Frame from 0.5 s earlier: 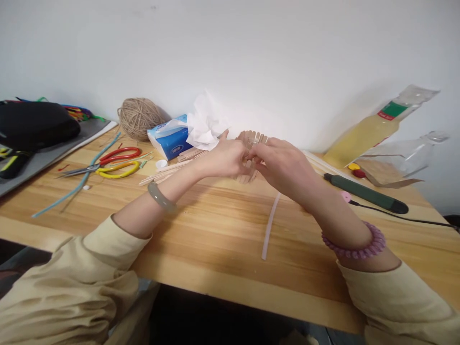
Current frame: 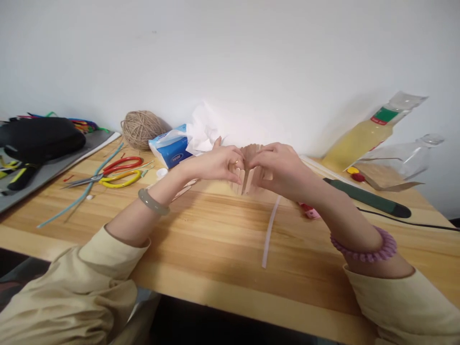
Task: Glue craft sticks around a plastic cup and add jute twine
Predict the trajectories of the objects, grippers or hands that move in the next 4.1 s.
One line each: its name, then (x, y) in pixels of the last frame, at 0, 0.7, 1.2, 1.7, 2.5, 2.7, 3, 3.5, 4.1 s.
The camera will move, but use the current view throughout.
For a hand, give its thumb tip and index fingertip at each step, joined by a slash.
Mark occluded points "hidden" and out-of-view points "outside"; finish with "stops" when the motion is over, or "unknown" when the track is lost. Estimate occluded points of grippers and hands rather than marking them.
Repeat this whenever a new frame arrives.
cup covered with craft sticks: (251, 168) (254, 164) (253, 163) (253, 164) (250, 160) (249, 159) (251, 158) (247, 163) (247, 162)
pink hot glue gun: (310, 211) (310, 211) (310, 211) (310, 211) (310, 211) (310, 211) (310, 211) (310, 211) (314, 198)
left hand: (243, 181)/(241, 181) (242, 180)/(235, 188) (245, 183)/(238, 188) (243, 180)/(240, 188) (244, 176)/(242, 184) (243, 175)/(239, 182) (245, 176)/(238, 181) (213, 152)/(221, 139) (170, 171)/(173, 175)
right hand: (258, 178)/(250, 176) (245, 180)/(247, 182) (246, 181)/(253, 187) (249, 180)/(254, 187) (246, 175)/(242, 177) (245, 177)/(243, 179) (244, 178)/(246, 179) (272, 171)/(268, 161) (287, 192)/(283, 196)

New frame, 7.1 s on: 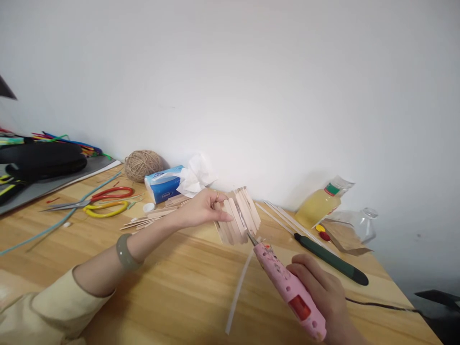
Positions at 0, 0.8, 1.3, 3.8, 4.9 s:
cup covered with craft sticks: (238, 217) (243, 222) (238, 214) (227, 211) (232, 210)
pink hot glue gun: (289, 288) (290, 291) (291, 292) (311, 249) (300, 249)
wooden craft stick: hidden hidden hidden (175, 217) (227, 223)
left hand: (235, 220)/(229, 218) (237, 228)/(236, 224) (230, 217)/(223, 213) (167, 227)/(166, 230) (213, 218)/(222, 226)
right hand: (295, 275)/(285, 277) (297, 272)/(293, 289) (296, 272)/(294, 291) (328, 263)/(336, 251) (231, 229)/(227, 226)

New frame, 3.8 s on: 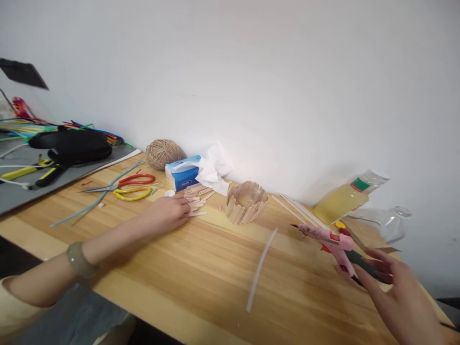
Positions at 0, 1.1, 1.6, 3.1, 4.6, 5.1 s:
wooden craft stick: (195, 205) (249, 213) (243, 210) (244, 209) hidden hidden
left hand: (189, 214)/(187, 217) (235, 208)/(242, 216) (236, 207)/(244, 213) (238, 210)/(235, 217) unknown
right hand: (354, 259)/(363, 249) (254, 219)/(250, 216) (245, 217)/(240, 213) (247, 210)/(243, 209) (252, 210)/(246, 213) (256, 214)/(242, 208)

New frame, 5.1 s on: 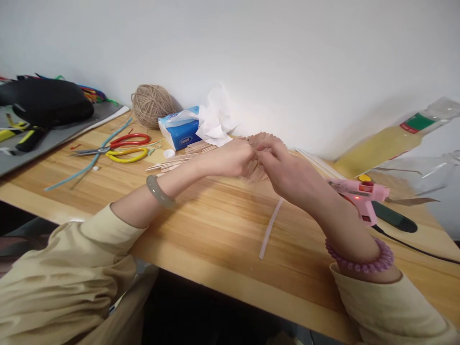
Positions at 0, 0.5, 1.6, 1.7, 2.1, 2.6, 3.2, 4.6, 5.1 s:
cup covered with craft sticks: (259, 156) (261, 155) (264, 151) (264, 152) (267, 148) (294, 118) (306, 114) (249, 162) (237, 166)
right hand: (274, 166)/(255, 162) (269, 162)/(257, 163) (258, 166)/(258, 169) (259, 166)/(260, 170) (258, 164)/(257, 168) (318, 123)/(314, 130) (307, 137)/(302, 128) (371, 169)/(368, 170) (351, 203)/(347, 202)

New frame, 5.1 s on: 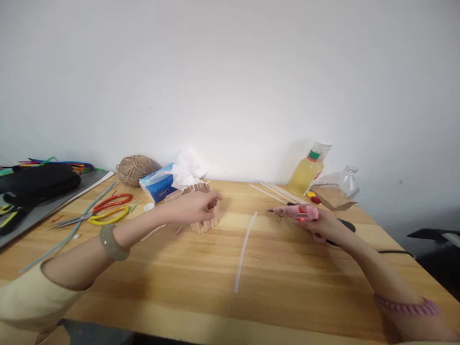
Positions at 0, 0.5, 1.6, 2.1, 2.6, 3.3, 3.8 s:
cup covered with craft sticks: (203, 208) (219, 212) (227, 214) (223, 215) (224, 215) (227, 216) (235, 214)
pink hot glue gun: (300, 215) (321, 226) hidden (285, 231) (276, 228) (284, 251) hidden
left hand: (211, 212)/(222, 202) (206, 205)/(208, 201) (211, 221)/(208, 223) (211, 219)/(212, 215) (209, 216)/(208, 220) (214, 221)/(216, 226) (223, 222)/(224, 229)
right hand: (293, 219)/(294, 219) (291, 227)/(289, 205) unknown

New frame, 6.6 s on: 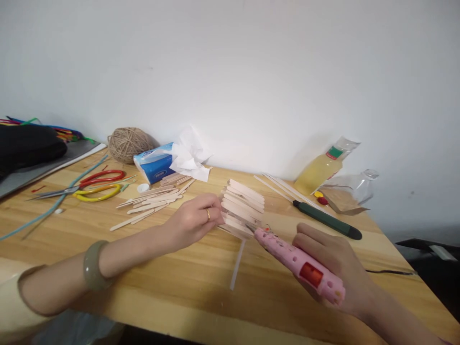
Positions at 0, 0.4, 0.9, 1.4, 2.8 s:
cup covered with craft sticks: (241, 209) (240, 208) (244, 208) (240, 207) (230, 191)
pink hot glue gun: (298, 264) (287, 258) (285, 256) hidden (306, 243)
left hand: (221, 217)/(222, 226) (221, 217)/(220, 227) (222, 218)/(220, 229) (218, 217)/(217, 225) (230, 204)/(229, 205)
right hand: (293, 262)/(302, 266) (285, 257)/(293, 261) (285, 257)/(293, 260) unknown

